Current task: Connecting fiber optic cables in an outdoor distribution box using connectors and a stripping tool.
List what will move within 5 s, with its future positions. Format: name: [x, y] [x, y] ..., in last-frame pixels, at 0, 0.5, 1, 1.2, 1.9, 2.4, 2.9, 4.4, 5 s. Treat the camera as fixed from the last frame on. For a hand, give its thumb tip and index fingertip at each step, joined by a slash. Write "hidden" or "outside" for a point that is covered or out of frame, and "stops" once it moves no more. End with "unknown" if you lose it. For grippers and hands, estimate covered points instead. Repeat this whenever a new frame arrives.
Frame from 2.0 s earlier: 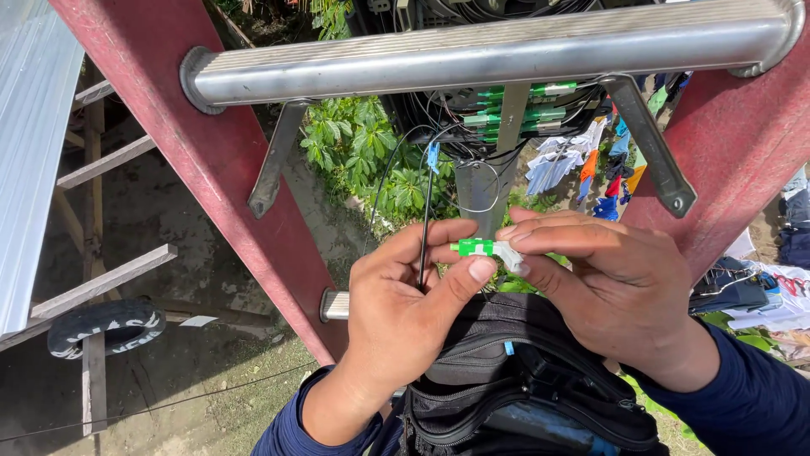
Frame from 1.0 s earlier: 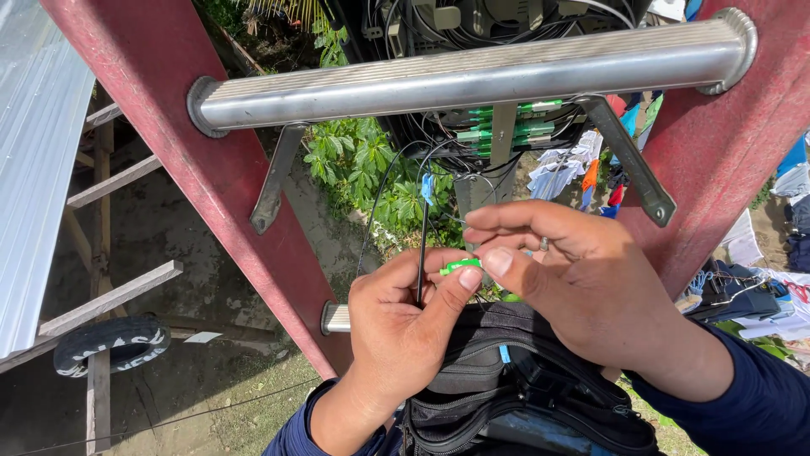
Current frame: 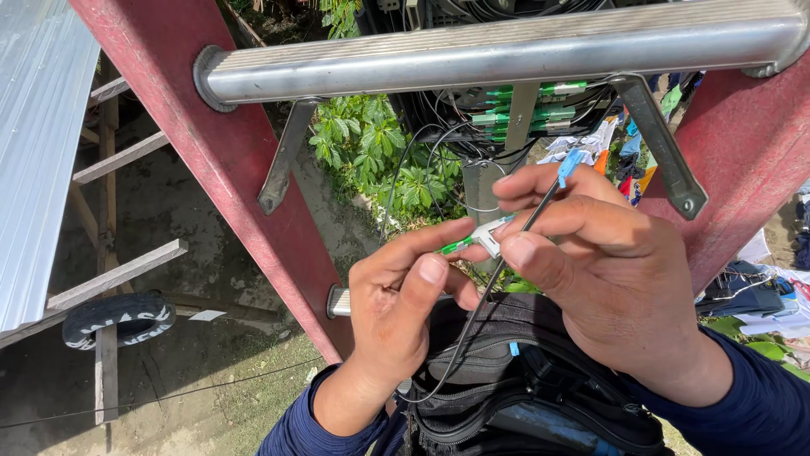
green and white fiber connector: [478, 237] [425, 206] [431, 205] [430, 215] [420, 228] [453, 237] [452, 238] [444, 252] [447, 254]
black fiber cable with blue tip: [544, 203] [547, 200] outside [557, 193] [495, 215] [473, 216] [480, 216] [494, 245] [504, 246]
left hand: [448, 261]/[460, 222] [403, 226]/[404, 199] [413, 220]/[409, 194] [415, 225]/[405, 203] [408, 240]/[399, 215] [434, 250]/[396, 175] [398, 238]/[371, 183] [437, 268]/[419, 240] [439, 270]/[421, 242]
right hand: [522, 250]/[509, 247] [597, 215]/[574, 193] [760, 130]/[740, 79] [574, 210]/[563, 167] [499, 226]/[499, 203] [478, 226]/[476, 203] [487, 230]/[484, 209] [532, 270]/[509, 248] [544, 270]/[522, 250]

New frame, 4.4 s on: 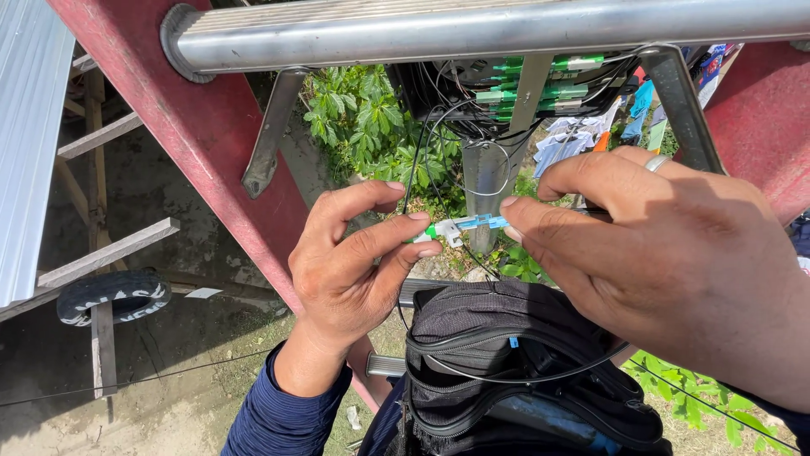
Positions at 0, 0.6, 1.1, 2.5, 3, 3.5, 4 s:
green and white fiber connector: [445, 231] [448, 232] [450, 235] [433, 245] [453, 242] [447, 240] [448, 237]
black fiber cable with blue tip: [499, 223] [509, 224] [505, 227] [516, 234] [518, 232] [523, 230] [524, 227]
left hand: [437, 248]/[419, 218] [440, 250]/[421, 220] [441, 253]/[424, 222] [428, 250]/[419, 230] [449, 247]/[438, 225] [438, 245]/[430, 224] [440, 241]/[432, 222]
right hand: [539, 249]/[515, 226] [551, 250]/[528, 228] [544, 250]/[523, 236] [541, 260]/[533, 234] [548, 253]/[540, 225] stops

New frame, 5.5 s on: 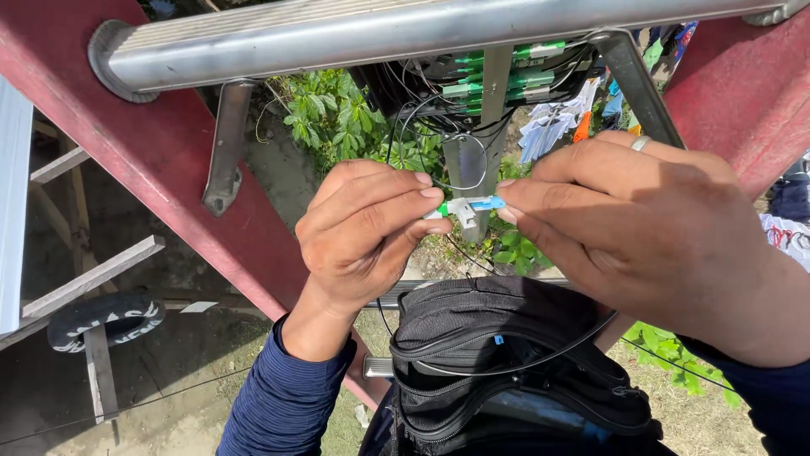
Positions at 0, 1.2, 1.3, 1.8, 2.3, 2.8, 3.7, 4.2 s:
green and white fiber connector: [458, 208] [442, 222] [445, 222] [467, 209] [470, 205] [469, 206] stops
left hand: [453, 222]/[434, 197] [432, 222]/[427, 203] [433, 219]/[432, 200] [462, 218]/[449, 194] [462, 213]/[453, 187] [461, 217]/[453, 190] [457, 212]/[448, 188] [447, 212]/[435, 191]
right hand: [524, 222]/[511, 199] [516, 219]/[511, 207] [524, 226]/[511, 211] [514, 229]/[491, 222] [511, 213]/[506, 216] [508, 221]/[505, 220] [502, 215]/[501, 222] [501, 225]/[493, 227]

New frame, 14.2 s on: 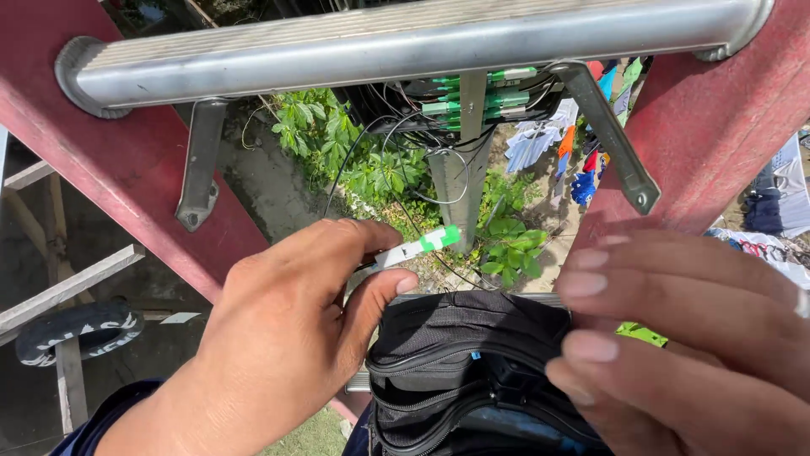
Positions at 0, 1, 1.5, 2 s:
black fiber cable with blue tip: [358, 270] hidden hidden [469, 156]
right hand: [561, 371]/[573, 343] [556, 262]/[558, 202] [740, 106]/[726, 96] [522, 165]/[502, 140]

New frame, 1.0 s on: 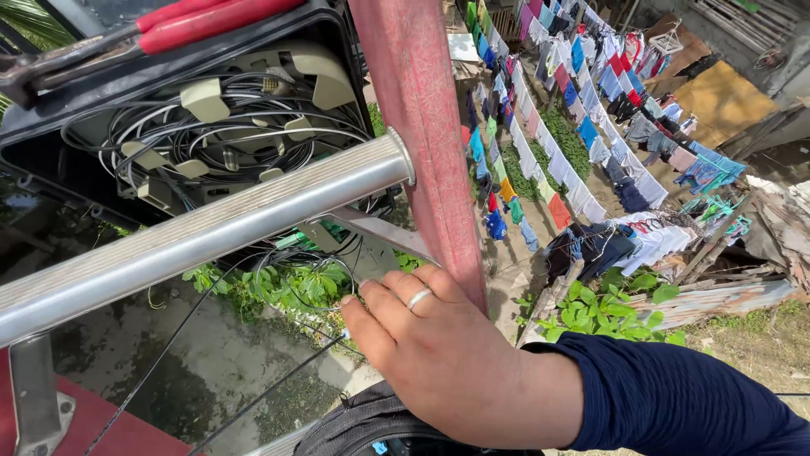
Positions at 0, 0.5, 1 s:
right hand: [378, 358]/[354, 309] [496, 159]/[487, 153] [363, 257]/[346, 238]

